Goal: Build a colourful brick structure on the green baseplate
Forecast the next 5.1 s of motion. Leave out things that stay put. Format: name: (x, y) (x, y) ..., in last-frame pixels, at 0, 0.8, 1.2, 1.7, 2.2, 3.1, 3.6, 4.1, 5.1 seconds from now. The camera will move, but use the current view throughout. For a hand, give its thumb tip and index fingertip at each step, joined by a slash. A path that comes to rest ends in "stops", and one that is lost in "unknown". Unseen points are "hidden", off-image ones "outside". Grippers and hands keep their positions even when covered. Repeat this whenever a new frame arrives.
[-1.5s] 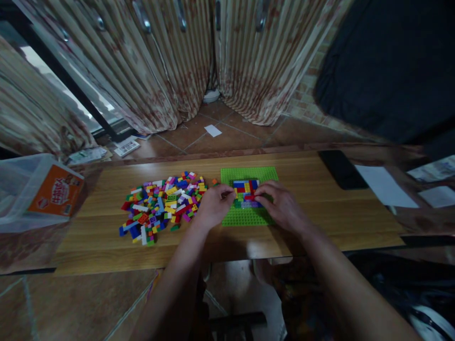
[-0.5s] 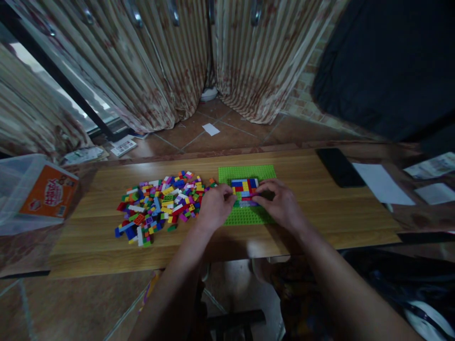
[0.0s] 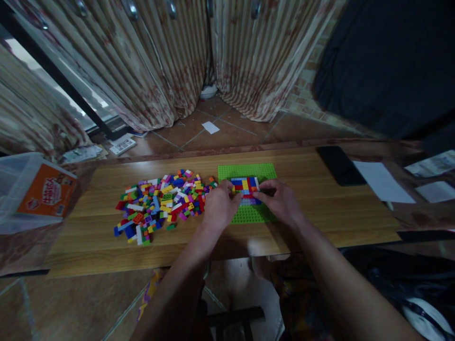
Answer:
left hand: (240, 194)/(234, 189) (239, 192)/(235, 188) (194, 171)/(197, 173) (173, 171)/(176, 172) (171, 171)/(173, 173) (180, 180)/(186, 181) (124, 219)/(137, 204) (135, 211)/(143, 203) (163, 192)/(167, 187)
right hand: (255, 193)/(258, 189) (254, 189)/(257, 188) (256, 182)/(253, 186) (215, 213)/(214, 209) (211, 215)/(206, 214) (213, 211)/(209, 210) (208, 210)/(208, 209) (209, 210)/(207, 211) (210, 209)/(206, 213)

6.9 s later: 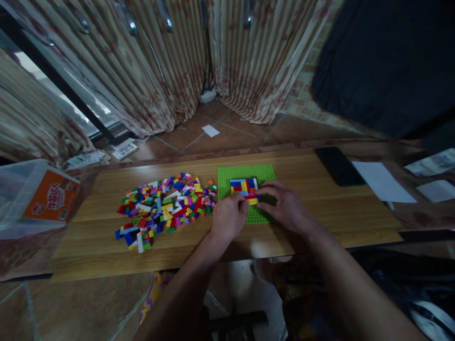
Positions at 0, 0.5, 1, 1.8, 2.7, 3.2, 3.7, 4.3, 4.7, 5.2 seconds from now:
left hand: (246, 202)/(247, 208) (246, 200)/(247, 204) (247, 200)/(247, 205) (194, 175)/(199, 185) (173, 174)/(177, 179) (199, 178)/(202, 184) (223, 191)/(228, 194) (225, 195)/(232, 197) stops
right hand: (259, 203)/(254, 196) (262, 192)/(262, 193) (254, 196)/(259, 197) (262, 179)/(260, 186) (213, 207)/(212, 208) (263, 201)/(263, 201) (262, 201)/(262, 202) (257, 203)/(261, 204) (260, 200)/(263, 202) (258, 198)/(262, 202)

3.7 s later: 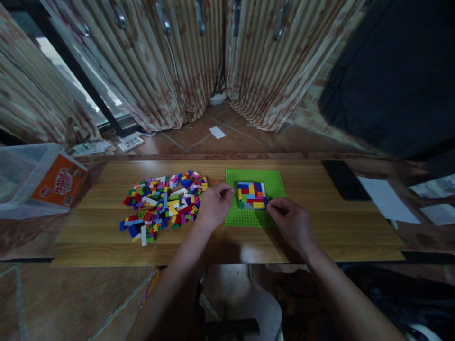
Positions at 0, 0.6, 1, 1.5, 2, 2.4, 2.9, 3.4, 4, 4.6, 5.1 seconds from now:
left hand: (232, 192)/(236, 196) (233, 196)/(239, 199) (233, 197)/(238, 200) (235, 198)/(239, 202) (237, 203)/(240, 201) (237, 209)/(244, 203) (212, 189)/(221, 184) (161, 187)/(169, 183) (144, 250)/(134, 233) (134, 232)/(134, 238) (132, 230)/(131, 234)
right hand: (269, 206)/(268, 207) (263, 208)/(267, 209) (267, 204)/(269, 207) (264, 203)/(267, 207) (271, 194)/(270, 202) (274, 190)/(274, 195) (235, 202)/(234, 202) (184, 240)/(179, 241) (174, 236)/(167, 231) (163, 249)/(155, 249) (146, 277)/(143, 256)

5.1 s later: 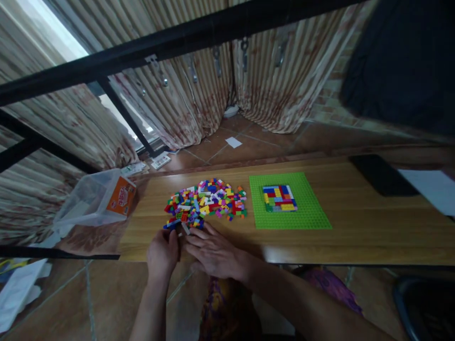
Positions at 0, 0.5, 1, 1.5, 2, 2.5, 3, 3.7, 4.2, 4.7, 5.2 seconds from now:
blue brick: (175, 226) (216, 218) (236, 214) (256, 210) (274, 206) stops
left hand: (174, 231)/(172, 235) (216, 221)/(215, 220) (275, 209)/(273, 208) (271, 206)/(272, 208) (257, 204)/(259, 198) (270, 204)/(270, 199) (271, 204)/(268, 200) (224, 191)/(229, 188) (240, 213)/(247, 210) (241, 207)/(246, 211) (246, 200)/(249, 201)
right hand: (189, 269)/(185, 252) (232, 212)/(227, 213) (323, 176)/(313, 176) (308, 183)/(299, 182) (296, 190)/(300, 181) (282, 197)/(296, 185) (281, 199)/(291, 186) (286, 191)/(294, 182) (272, 198)/(281, 185) (270, 201)/(278, 187) (281, 191)/(285, 184)

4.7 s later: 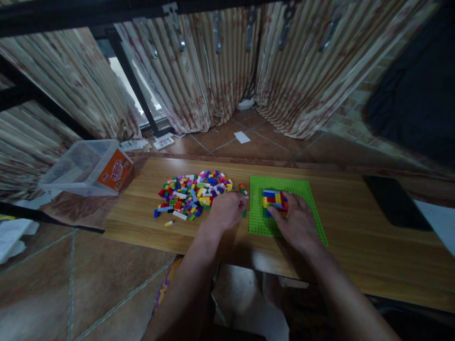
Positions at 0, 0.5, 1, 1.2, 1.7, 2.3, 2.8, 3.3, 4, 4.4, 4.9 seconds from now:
narrow yellow brick: hidden hidden hidden hidden hidden hidden hidden hidden (264, 208) (265, 206) (255, 209)
left hand: (239, 206)/(244, 211) (247, 201)/(249, 202) (262, 206)/(268, 208) (260, 206)/(267, 208) (255, 202)/(262, 202) (221, 205)/(229, 204) (199, 205)/(207, 197) (207, 197)/(212, 193) (265, 213)/(265, 210) (268, 214)/(267, 209) (248, 213)/(253, 212)
right hand: (271, 206)/(282, 193) (286, 198)/(291, 191) (294, 195)/(297, 190) (292, 196)/(296, 191) (270, 207)/(286, 192) (269, 207)/(285, 193) (269, 206)/(284, 193) (273, 204)/(284, 192) (280, 201)/(284, 192) (279, 202)/(283, 192) (294, 194)/(288, 196)

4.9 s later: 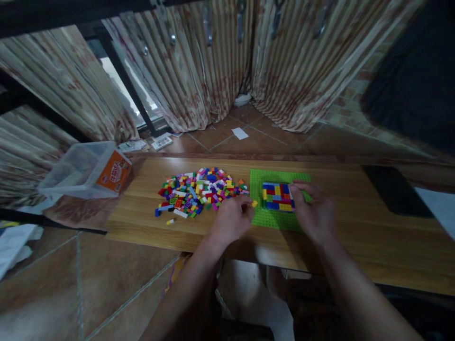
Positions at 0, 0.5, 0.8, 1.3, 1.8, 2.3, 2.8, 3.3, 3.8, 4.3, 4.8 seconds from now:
narrow yellow brick: (255, 204) (211, 214) stops
right hand: (293, 187)/(287, 189) (246, 205)/(241, 205) (248, 203)/(243, 204) (260, 202)/(254, 202) (299, 187)/(292, 189) (294, 190)/(287, 190) (285, 196)/(281, 191) (279, 197)/(278, 202) (311, 196)/(311, 203) (264, 323)/(247, 299) (306, 197)/(303, 195)

